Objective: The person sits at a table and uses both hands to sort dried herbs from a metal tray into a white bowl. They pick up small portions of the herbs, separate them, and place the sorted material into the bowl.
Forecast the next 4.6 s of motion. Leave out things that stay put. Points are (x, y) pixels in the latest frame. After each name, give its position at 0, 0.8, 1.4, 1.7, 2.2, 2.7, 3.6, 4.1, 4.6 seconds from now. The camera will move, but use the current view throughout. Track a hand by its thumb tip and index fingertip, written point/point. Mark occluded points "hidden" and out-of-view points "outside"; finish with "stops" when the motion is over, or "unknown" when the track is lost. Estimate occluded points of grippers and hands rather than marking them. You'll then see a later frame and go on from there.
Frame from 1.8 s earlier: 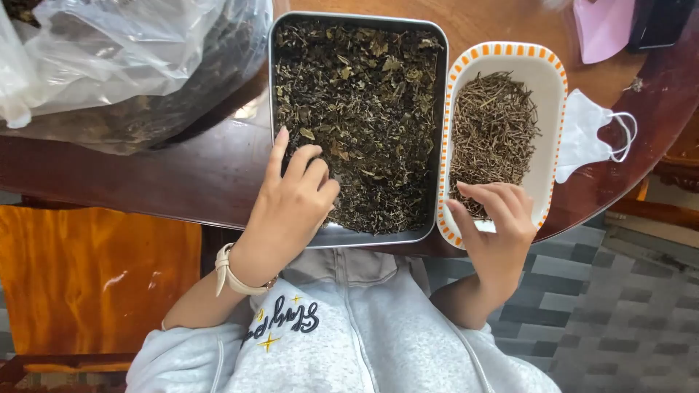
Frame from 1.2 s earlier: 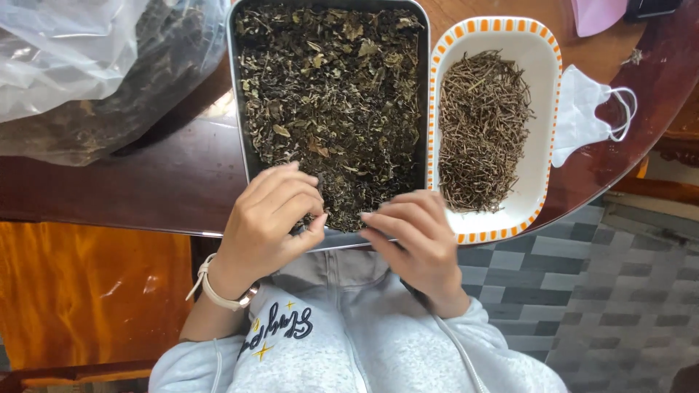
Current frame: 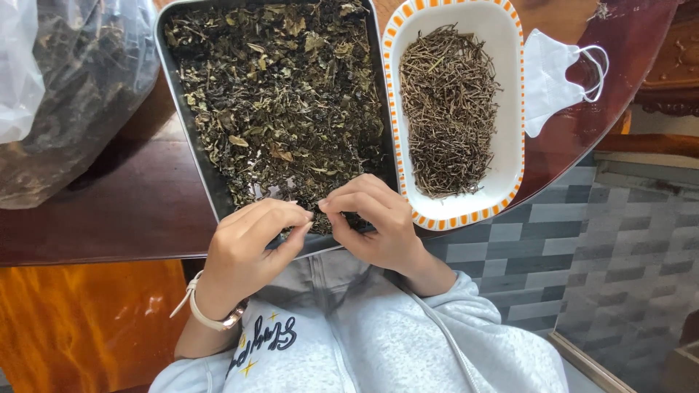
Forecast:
small dried herb sprig: (316, 213) (310, 227) hidden hidden hidden hidden hidden hidden hidden
left hand: (306, 217)/(309, 223) (304, 228)/(308, 231) (294, 213)/(306, 222) (283, 208)/(304, 217) (277, 211)/(307, 214) (269, 210)/(299, 206) (262, 208)/(282, 186) (274, 208)/(299, 199) (276, 208)/(300, 204)
right hand: (328, 206)/(322, 214) (319, 219)/(315, 231) (460, 174)/(450, 173) (447, 179)/(450, 166) (349, 224)/(328, 158) (309, 209)/(293, 188) (354, 172)/(330, 170) (321, 203)/(322, 201) (330, 204)/(335, 207)

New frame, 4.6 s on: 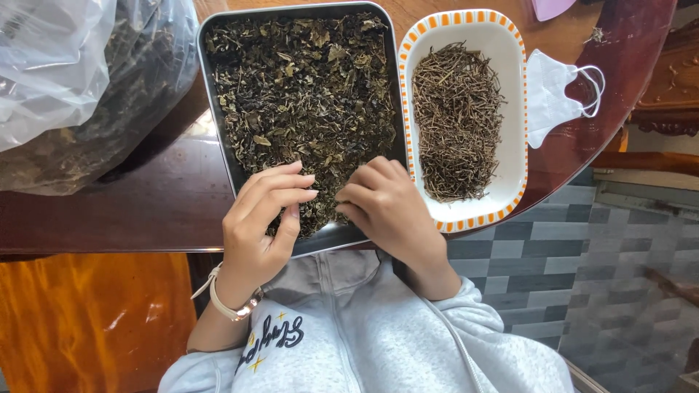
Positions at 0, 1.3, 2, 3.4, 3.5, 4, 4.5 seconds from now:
left hand: (294, 198)/(317, 195) (321, 200)/(321, 200) (325, 203)/(320, 208) (314, 200)/(314, 177) (314, 201)/(313, 175) (308, 198)/(310, 174) (328, 220)/(323, 209)
right hand: (341, 201)/(346, 204) (330, 196)/(331, 203) (331, 202)/(331, 208) (341, 180)/(315, 145) (341, 179)/(323, 153) (363, 190)/(345, 171) (358, 177)/(352, 168)

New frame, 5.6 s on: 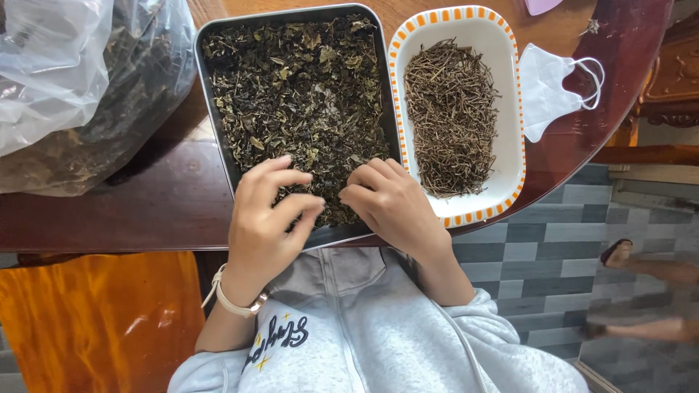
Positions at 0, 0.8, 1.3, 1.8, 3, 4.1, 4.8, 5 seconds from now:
small dried herb sprig: hidden hidden (325, 218) (319, 224) (317, 231) hidden hidden hidden
left hand: (318, 202)/(317, 203) (328, 210)/(320, 213) (319, 218)/(314, 220) (318, 222)/(313, 225) (318, 229)/(313, 204) (304, 188)/(298, 188) (300, 200)/(296, 203) (300, 199)/(298, 202)
right hand: (344, 190)/(354, 203) (343, 187)/(341, 189) (330, 214)/(329, 218) (319, 216)/(317, 223) (319, 225)/(318, 231) (417, 166)/(424, 151) (451, 168)/(523, 97) (438, 180)/(552, 124)

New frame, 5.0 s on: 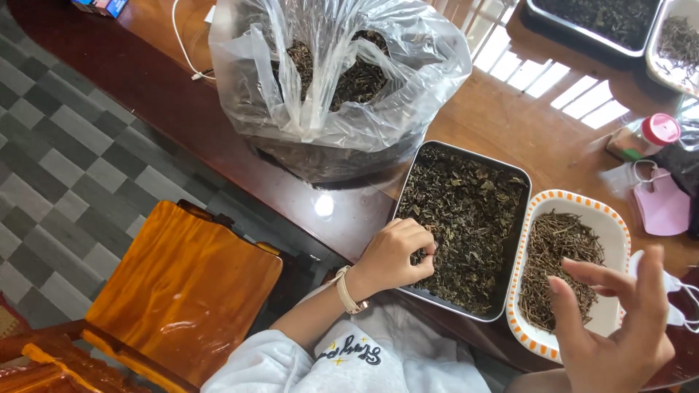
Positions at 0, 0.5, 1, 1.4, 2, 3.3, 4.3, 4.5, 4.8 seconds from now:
dark leafy dried herb sprig: (418, 257) (412, 261) (436, 277) (437, 277) (439, 275) (448, 272) (426, 242) (435, 251) (447, 263)
left hand: (427, 255)/(426, 256) (424, 261)/(425, 263) (427, 271)/(428, 272) (430, 270)/(431, 270) (430, 271)/(433, 270) (442, 279)/(448, 266) (415, 243)/(410, 208) (426, 251)/(417, 222) (429, 262)/(426, 251)
right hand: (556, 275)/(654, 253) (484, 279)/(533, 242) (442, 286)/(445, 272) (441, 283)/(445, 270) (441, 282)/(446, 275) (454, 279)/(455, 273) (436, 248)/(437, 241) (446, 259)/(455, 244) (443, 260)/(445, 246)

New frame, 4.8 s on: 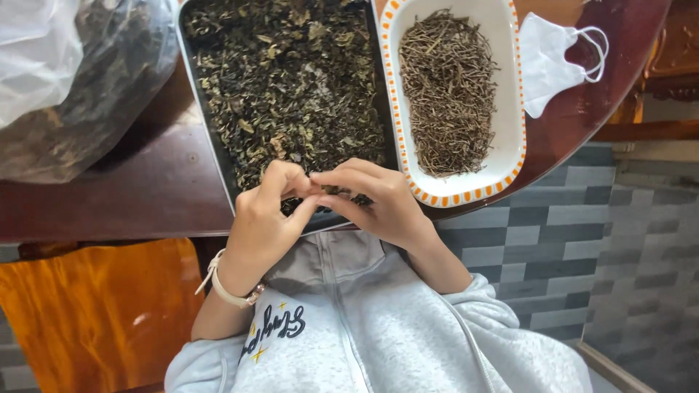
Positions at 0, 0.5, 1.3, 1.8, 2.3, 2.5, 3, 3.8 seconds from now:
dark leafy dried herb sprig: (330, 190) (339, 199) (341, 217) hidden hidden hidden hidden hidden
thin dried herb stem: hidden hidden hidden hidden hidden (341, 183) (326, 205) (333, 204)
left hand: (317, 193)/(302, 186) (329, 208)/(307, 223) (324, 215)/(304, 235) (300, 187)/(296, 188) (303, 185)/(312, 184) (316, 193)/(316, 194) (325, 201)/(325, 202) (328, 204)/(328, 204)
right hand: (320, 193)/(312, 176) (337, 199)/(334, 195) (339, 218)/(333, 215) (341, 184)/(339, 178) (345, 173)/(347, 177) (346, 185)/(344, 187) (329, 201)/(331, 204) (399, 112)/(405, 121)

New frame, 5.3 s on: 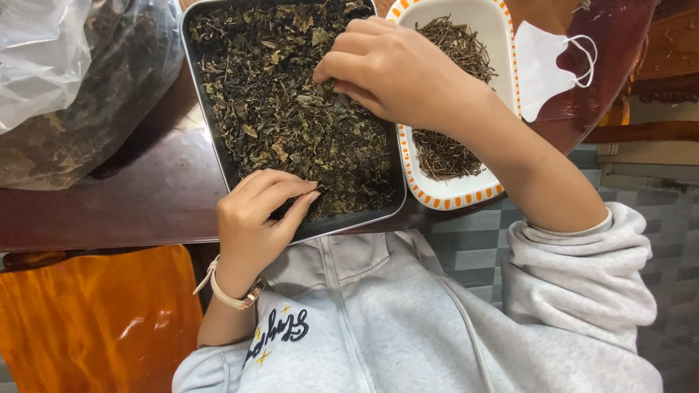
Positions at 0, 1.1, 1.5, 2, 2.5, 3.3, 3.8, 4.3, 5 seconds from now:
thin dried herb stem: (320, 189) (320, 190) (320, 190) (320, 190) (319, 190) (319, 191) (319, 190) (322, 191) (328, 212)
left hand: (316, 189)/(314, 189) (317, 191)/(314, 189) (317, 191)/(314, 189) (317, 191)/(315, 190) (316, 191)/(314, 191) (315, 191)/(313, 192) (316, 190)/(314, 191) (312, 189)/(317, 192) (319, 209)/(324, 209)
right hand: (335, 84)/(325, 76) (351, 62)/(349, 62) (320, 80)/(317, 82) (332, 95)/(328, 84) (326, 83)/(331, 80) (318, 65)/(331, 75) (346, 86)/(347, 92) (366, 157)/(366, 155) (332, 214)/(334, 213)

